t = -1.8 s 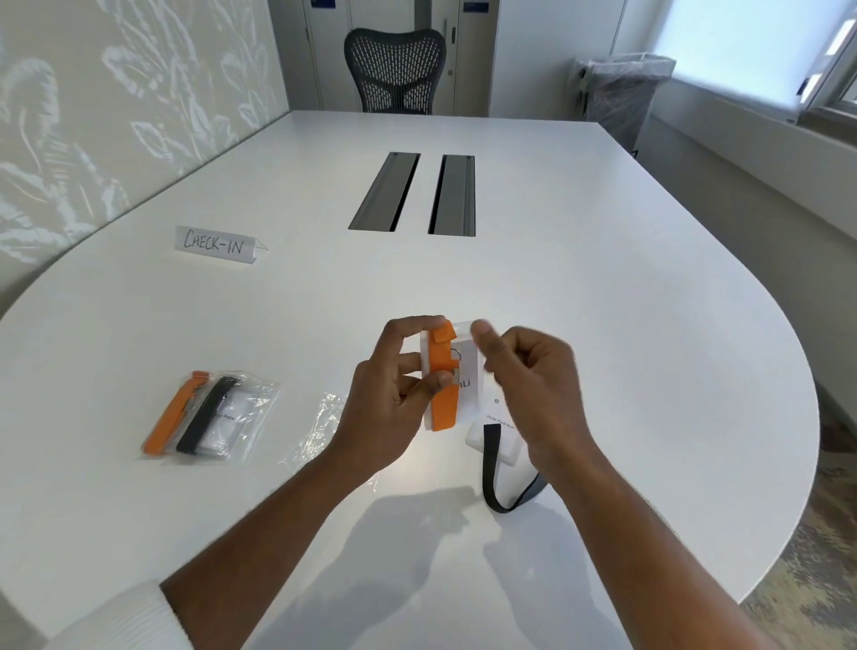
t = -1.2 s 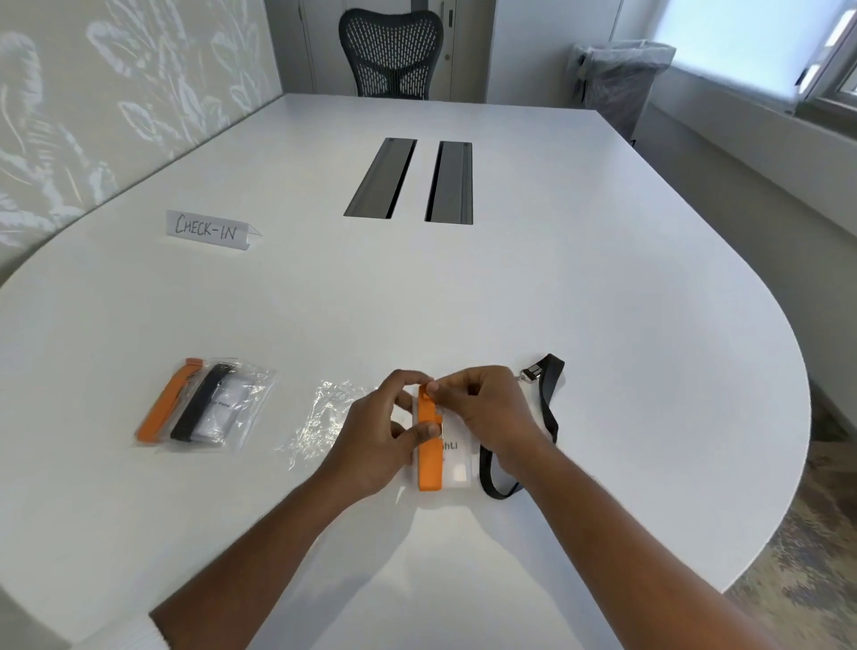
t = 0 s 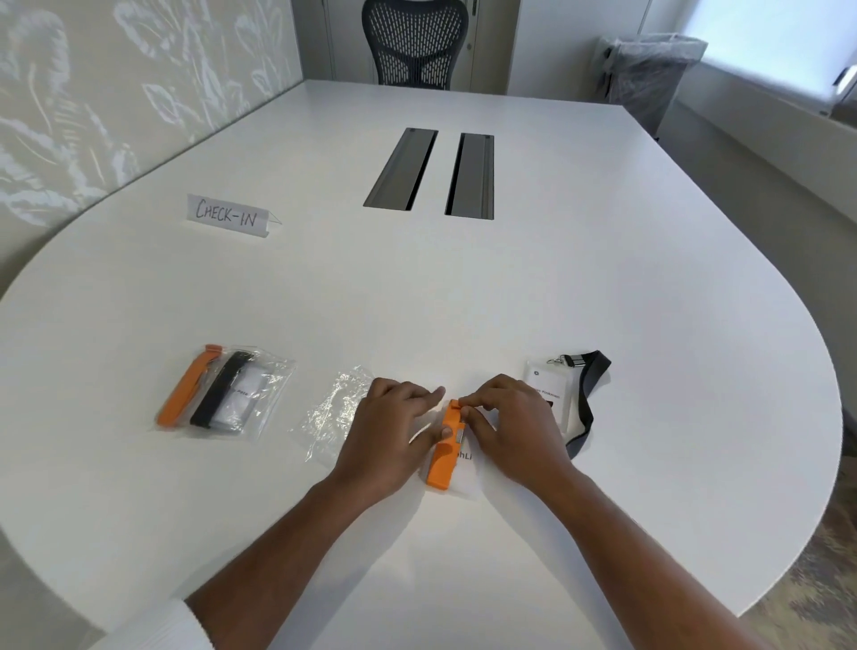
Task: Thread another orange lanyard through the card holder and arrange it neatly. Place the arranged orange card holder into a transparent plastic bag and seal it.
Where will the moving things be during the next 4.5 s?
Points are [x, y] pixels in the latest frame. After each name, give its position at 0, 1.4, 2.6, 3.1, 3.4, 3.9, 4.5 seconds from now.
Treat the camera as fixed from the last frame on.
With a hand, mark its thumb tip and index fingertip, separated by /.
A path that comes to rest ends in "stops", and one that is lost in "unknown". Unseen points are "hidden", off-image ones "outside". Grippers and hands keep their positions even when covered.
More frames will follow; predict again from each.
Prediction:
transparent plastic bag: [333, 414] [347, 406] [438, 389] [429, 351] [405, 363] [405, 374] [369, 424]
left hand: [449, 421]/[443, 386] [345, 375]/[342, 374] [404, 371]/[397, 357] [443, 364]/[432, 360] [363, 345]/[365, 341] [424, 405]/[405, 310] [379, 445]/[372, 359]
right hand: [468, 406]/[458, 401] [390, 384]/[417, 361] [473, 364]/[480, 360] [436, 383]/[440, 330] [421, 385]/[433, 316] [419, 407]/[420, 335] [470, 386]/[461, 372]

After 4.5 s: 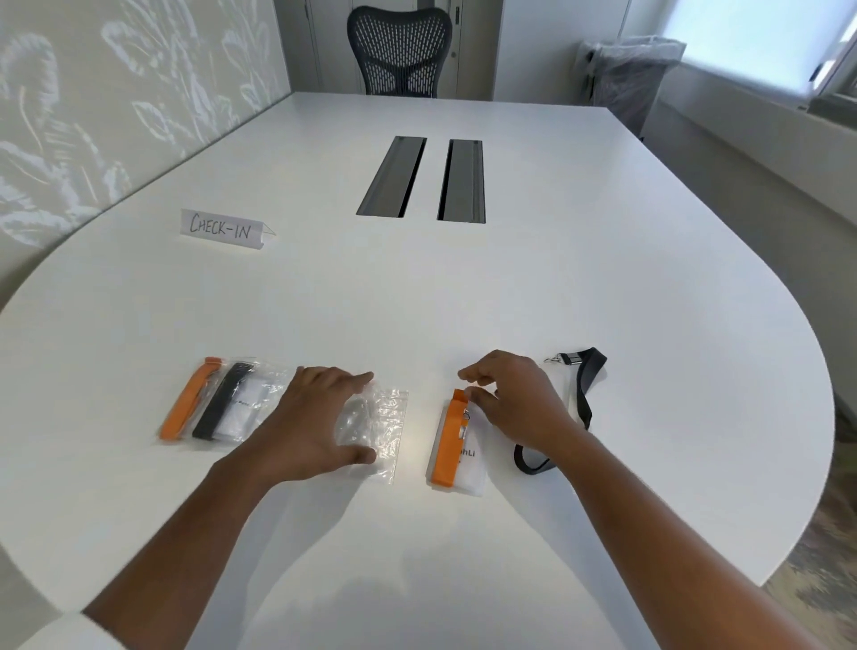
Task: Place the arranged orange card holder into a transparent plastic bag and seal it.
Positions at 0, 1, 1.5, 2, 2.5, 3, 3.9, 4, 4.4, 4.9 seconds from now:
card holder with orange lanyard: [459, 441] [464, 428] [463, 415] [431, 409] [415, 409] [411, 403] [398, 397] [397, 398] [395, 412] [400, 435]
transparent plastic bag: [371, 429] [355, 427] [355, 427] [361, 435] [363, 427] [406, 417] [404, 411] [405, 412] [402, 427] [412, 442]
left hand: [382, 450]/[372, 365] [473, 461]/[462, 406] [449, 452]/[457, 367] [374, 481]/[366, 362] [381, 457]/[374, 357] [447, 450]/[441, 350] [388, 402]/[396, 380] [390, 406]/[400, 385] [408, 373]/[403, 352] [437, 392]/[430, 397]
right hand: [469, 387]/[460, 374] [467, 390]/[476, 406] [479, 390]/[471, 383] [471, 388]/[478, 375] [449, 388]/[466, 375] [428, 386]/[454, 373] [445, 386]/[452, 360] [443, 384]/[436, 377] [442, 391]/[432, 386] [445, 396]/[437, 389]

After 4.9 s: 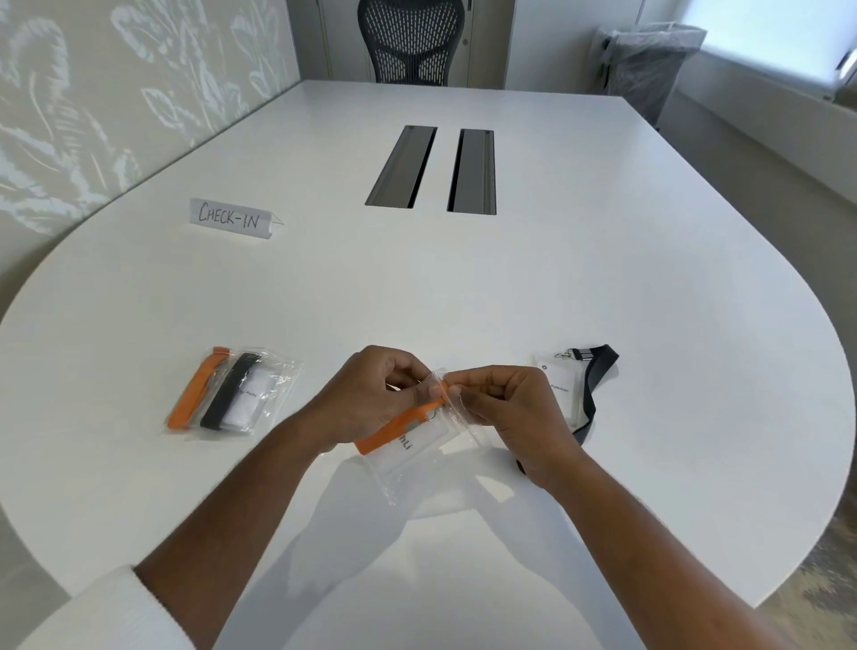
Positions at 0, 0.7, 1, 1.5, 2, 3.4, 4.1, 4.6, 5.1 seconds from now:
card holder with orange lanyard: [407, 429] [406, 439] [417, 440] [424, 456] [436, 450] [288, 392] [255, 398] stops
transparent plastic bag: [420, 437] [420, 440] [430, 443] [438, 454] [449, 453] [301, 398] [272, 402] [264, 402] [264, 402]
left hand: [445, 386]/[438, 391] [413, 380]/[414, 386] [419, 387]/[426, 385] [423, 390]/[430, 395] [449, 404]/[442, 394] [233, 380]/[225, 355] [240, 403]/[246, 360] [340, 406]/[340, 368] [489, 373]/[481, 356]
right hand: [454, 391]/[445, 383] [461, 371]/[456, 388] [470, 392]/[473, 403] [474, 397]/[472, 411] [483, 399]/[484, 412] [304, 388]/[324, 378] [328, 377]/[330, 377] [394, 421]/[402, 405] [543, 375]/[543, 364]

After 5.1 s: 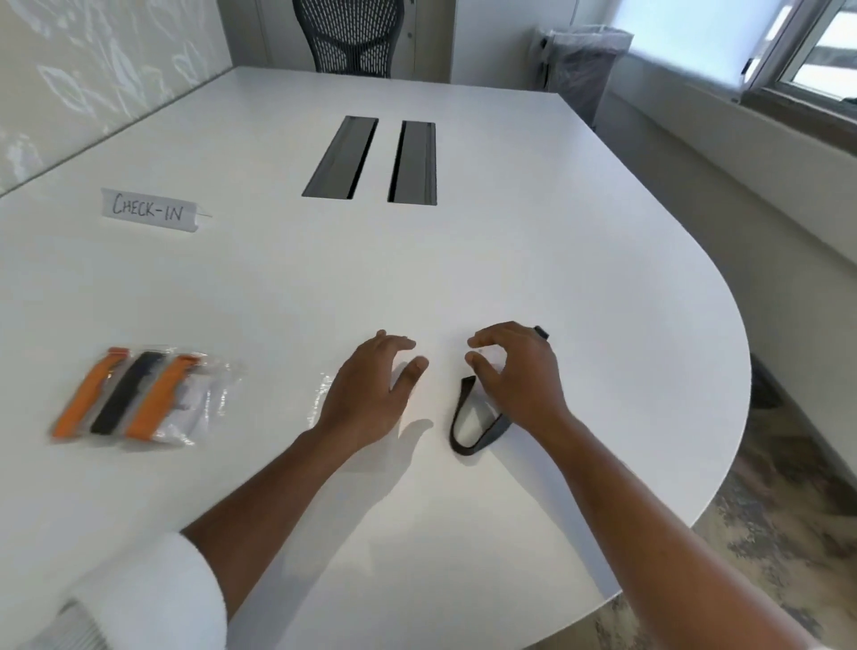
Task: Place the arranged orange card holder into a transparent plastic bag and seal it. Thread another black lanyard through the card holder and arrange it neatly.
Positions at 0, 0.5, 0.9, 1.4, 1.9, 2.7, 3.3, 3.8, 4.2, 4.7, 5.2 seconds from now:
card holder with black lanyard: [482, 395] [491, 366] [478, 383] [470, 378] [504, 313] [521, 293] [493, 283] [519, 297] [531, 292] [491, 268] [494, 268]
left hand: [419, 358]/[413, 342] [504, 377]/[478, 324] [492, 402]/[470, 338] [487, 381]/[457, 336] [495, 313]/[489, 292] [511, 270]/[509, 259] [480, 258]/[471, 247] [498, 280]/[505, 282] [524, 254]/[544, 252] [443, 226]/[486, 222] [437, 226]/[482, 218]
right hand: [474, 357]/[473, 346] [535, 340]/[521, 330] [537, 351]/[511, 335] [520, 328]/[515, 330] [533, 317]/[523, 324] [532, 318]/[530, 336] [525, 318]/[518, 330] [548, 295]/[543, 309] [536, 282]/[529, 298] [513, 305]/[505, 330] [516, 297]/[520, 343]

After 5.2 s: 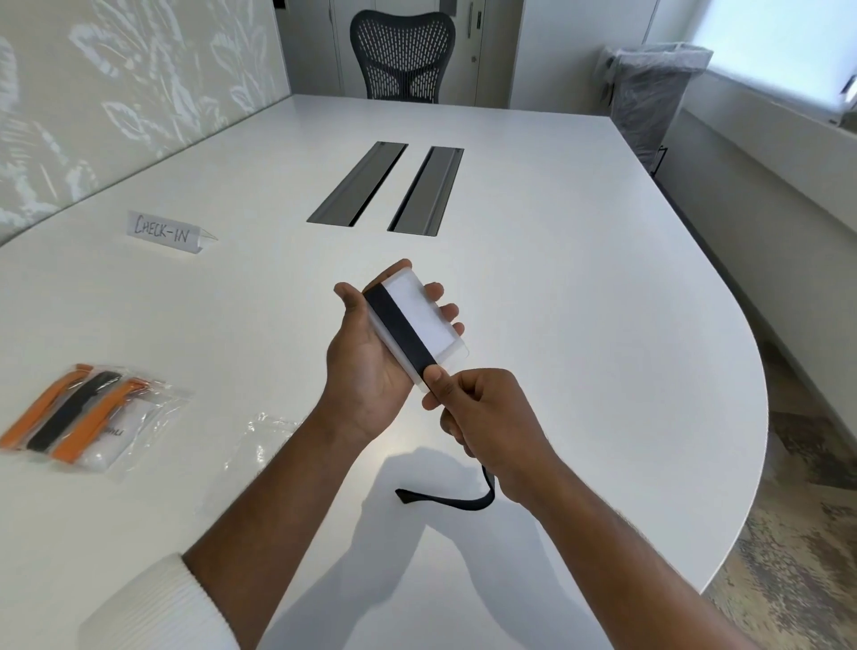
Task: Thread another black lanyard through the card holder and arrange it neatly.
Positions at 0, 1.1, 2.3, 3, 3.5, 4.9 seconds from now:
card holder with black lanyard: [412, 327] [429, 361] [463, 372] [428, 368] [419, 385] [460, 455]
left hand: [348, 280]/[411, 271] [390, 309]/[447, 312] [456, 364]/[480, 340] [377, 313]/[426, 321] [434, 374]/[417, 342] [437, 466]/[439, 436]
right hand: [430, 363]/[432, 414] [453, 378]/[433, 412] [470, 351]/[463, 399] [446, 400]/[441, 456] [477, 432]/[473, 407] [500, 437]/[496, 435]

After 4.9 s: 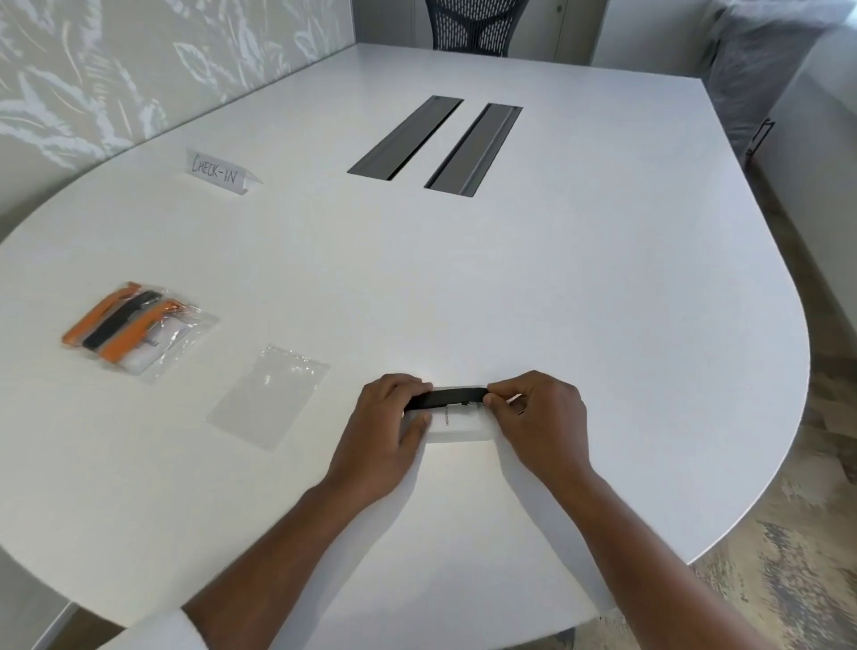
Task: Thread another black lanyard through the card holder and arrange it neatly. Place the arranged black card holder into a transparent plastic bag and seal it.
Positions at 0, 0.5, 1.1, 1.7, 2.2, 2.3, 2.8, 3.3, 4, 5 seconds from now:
transparent plastic bag: [270, 395] [280, 386] [289, 388] [295, 373] [292, 362] [291, 364] [313, 380] [291, 361] [315, 366] [295, 397]
left hand: [424, 415]/[431, 387] [281, 389]/[274, 360] [274, 406]/[292, 380] [258, 394]/[277, 383] [308, 380]/[303, 387] [304, 378]/[304, 384] [286, 386]/[278, 390] [311, 382]/[300, 387] [276, 349]/[284, 336] [310, 433]/[328, 350]
right hand: [492, 398]/[488, 395] [338, 379]/[335, 366] [322, 375]/[321, 380] [316, 393]/[350, 372] [297, 396]/[314, 385] [303, 392]/[312, 387] [353, 380]/[350, 380] [351, 391]/[326, 370] [318, 380]/[332, 347] [322, 397]/[333, 377]

